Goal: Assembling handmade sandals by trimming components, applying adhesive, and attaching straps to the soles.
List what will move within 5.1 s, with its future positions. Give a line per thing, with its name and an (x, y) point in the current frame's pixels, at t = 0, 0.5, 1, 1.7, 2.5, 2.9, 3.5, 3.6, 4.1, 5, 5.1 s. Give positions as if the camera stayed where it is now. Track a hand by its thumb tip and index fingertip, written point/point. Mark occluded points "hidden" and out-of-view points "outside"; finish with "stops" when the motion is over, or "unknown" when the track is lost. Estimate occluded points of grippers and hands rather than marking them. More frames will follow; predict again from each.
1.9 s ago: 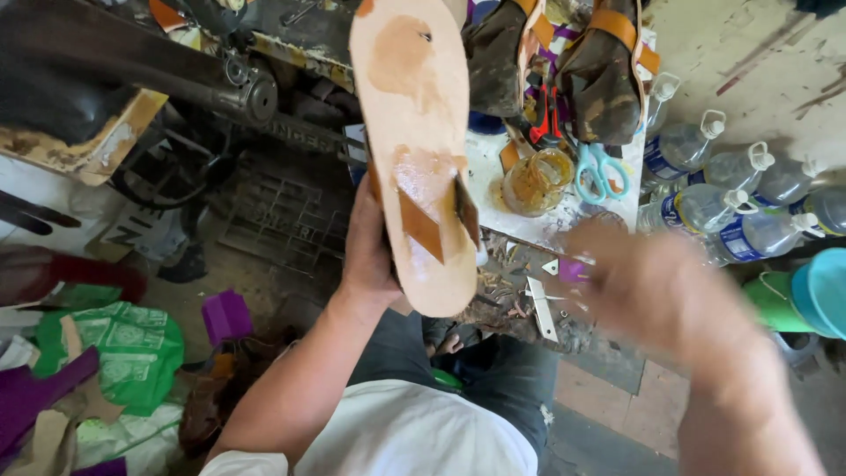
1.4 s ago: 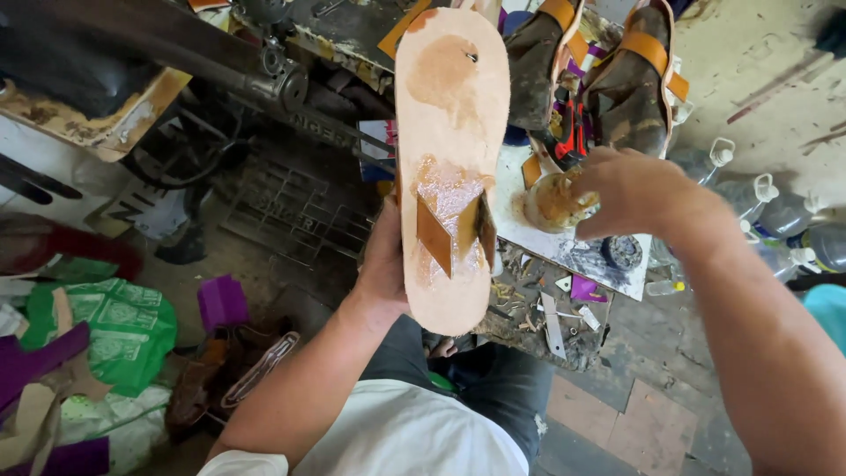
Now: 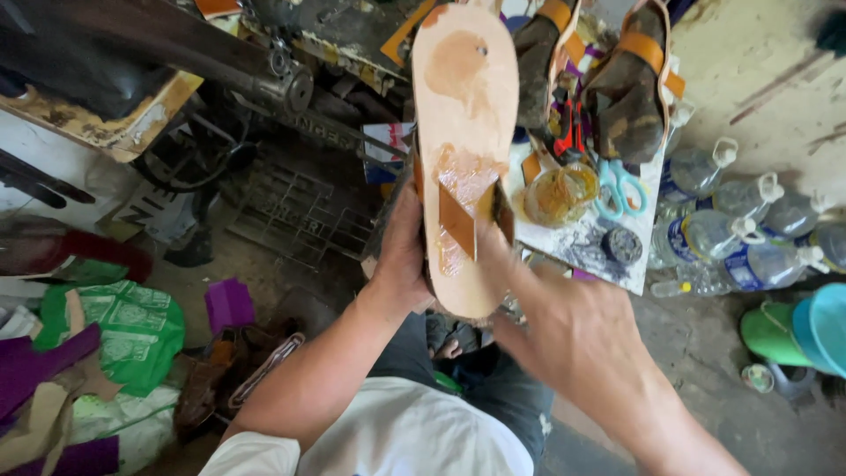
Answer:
tan-soled sandal with orange straps on a dark shoe last: (461, 159) (451, 146) (469, 157) (483, 160) (445, 149) (433, 148) (457, 160) (466, 162) (497, 171) (502, 179) (502, 177)
left hand: (418, 186)/(456, 165) (404, 190)/(423, 167) (428, 207)/(428, 154) (429, 209)/(441, 168) (402, 203)/(405, 150) (389, 209)/(390, 149) (406, 198)/(414, 156) (413, 201)/(418, 159) (441, 211)/(442, 160) (451, 200)/(458, 162) (453, 199)/(462, 164)
right hand: (496, 312)/(478, 228) (485, 334)/(495, 244) (481, 332)/(510, 243) (507, 296)/(508, 179) (599, 229)/(583, 176) (585, 229)/(601, 196) (626, 222)/(624, 185) (608, 245)/(597, 220) (550, 240)/(531, 204) (551, 256)/(550, 249) (548, 255)/(554, 250)

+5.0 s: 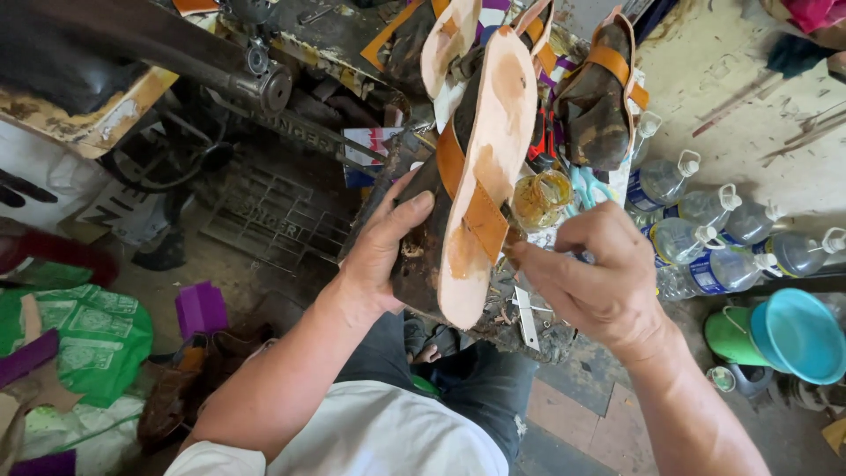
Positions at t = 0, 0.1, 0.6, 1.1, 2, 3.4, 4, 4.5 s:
tan-soled sandal with orange straps on a dark shoe last: (476, 182) (476, 181) (483, 186) (487, 182) (477, 178) (486, 181) (455, 144) (424, 160)
left hand: (426, 201)/(435, 166) (429, 201)/(439, 168) (439, 201)/(454, 174) (437, 205)/(447, 176) (430, 203)/(448, 174) (442, 197)/(448, 169) (433, 218)/(431, 154) (397, 224)/(416, 140)
right hand: (521, 256)/(520, 249) (518, 256)/(523, 250) (517, 257)/(534, 275) (539, 230)/(529, 249) (530, 283)/(508, 274) (533, 262)/(513, 255) (522, 322)/(568, 211) (552, 261)/(608, 158)

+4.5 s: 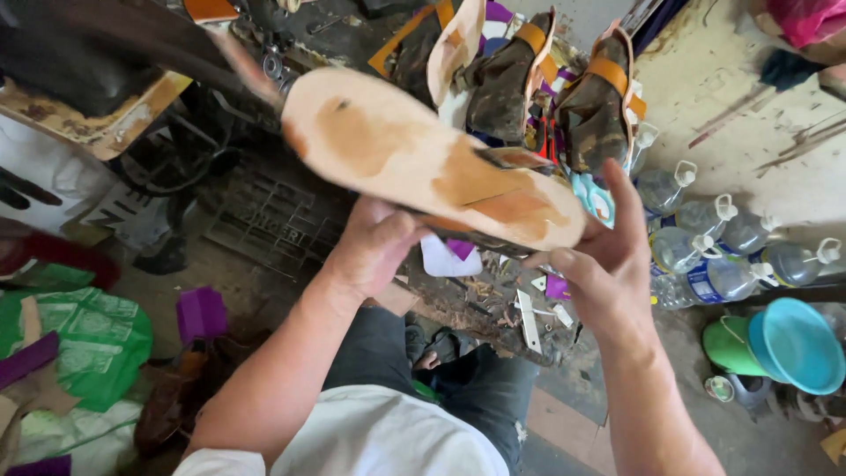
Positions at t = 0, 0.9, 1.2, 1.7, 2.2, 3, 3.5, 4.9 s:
tan-soled sandal with orange straps on a dark shoe last: (434, 165) (412, 221) (404, 239) (415, 260) (420, 270) (424, 268) (420, 266) (427, 268)
left hand: (408, 225)/(425, 146) (412, 242)/(410, 192) (392, 253)/(391, 217) (387, 270)/(401, 255) (405, 300)/(411, 268) (404, 292)/(414, 268) (405, 287)/(409, 264) (414, 294)/(415, 266)
right hand: (555, 263)/(609, 165) (574, 237)/(550, 186) (581, 217)/(564, 192) (571, 261)/(568, 248) (506, 298)/(491, 261) (506, 308)/(496, 263) (506, 292)/(502, 258) (490, 316)/(482, 264)

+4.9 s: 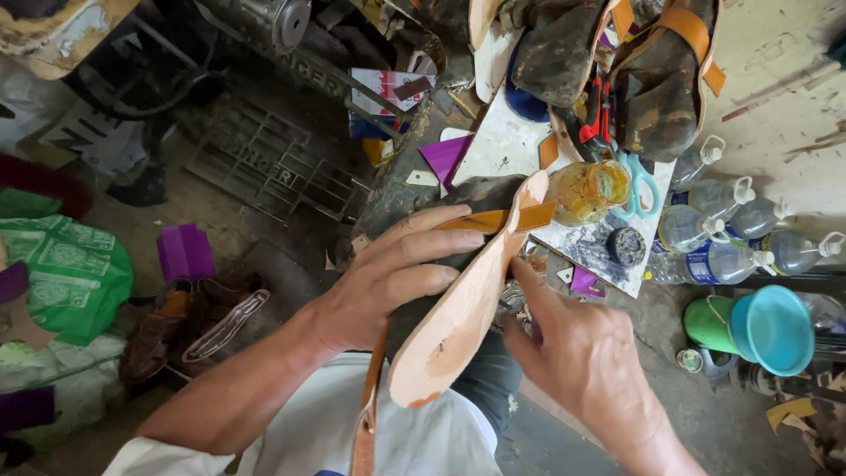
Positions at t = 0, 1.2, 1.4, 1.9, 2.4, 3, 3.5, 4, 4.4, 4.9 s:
tan-soled sandal with orange straps on a dark shoe last: (463, 283) (456, 280) (450, 279) (450, 279) (456, 288) (454, 283) (451, 250) (448, 254) (456, 265) (494, 282)
left hand: (443, 314)/(448, 280) (427, 288)/(440, 264) (425, 290)/(431, 260) (426, 290)/(429, 263) (431, 302)/(435, 281) (429, 298)/(429, 271) (410, 254)/(434, 190) (377, 313)/(424, 203) (407, 364)/(423, 211) (464, 302)/(470, 247)
right hand: (514, 320)/(513, 260) (508, 355)/(520, 265) (479, 385)/(503, 283) (467, 330)/(498, 237) (505, 322)/(512, 263) (511, 318)/(535, 258) (609, 246)/(601, 186) (634, 223)/(637, 199) (501, 402)/(503, 315) (439, 405)/(502, 303)

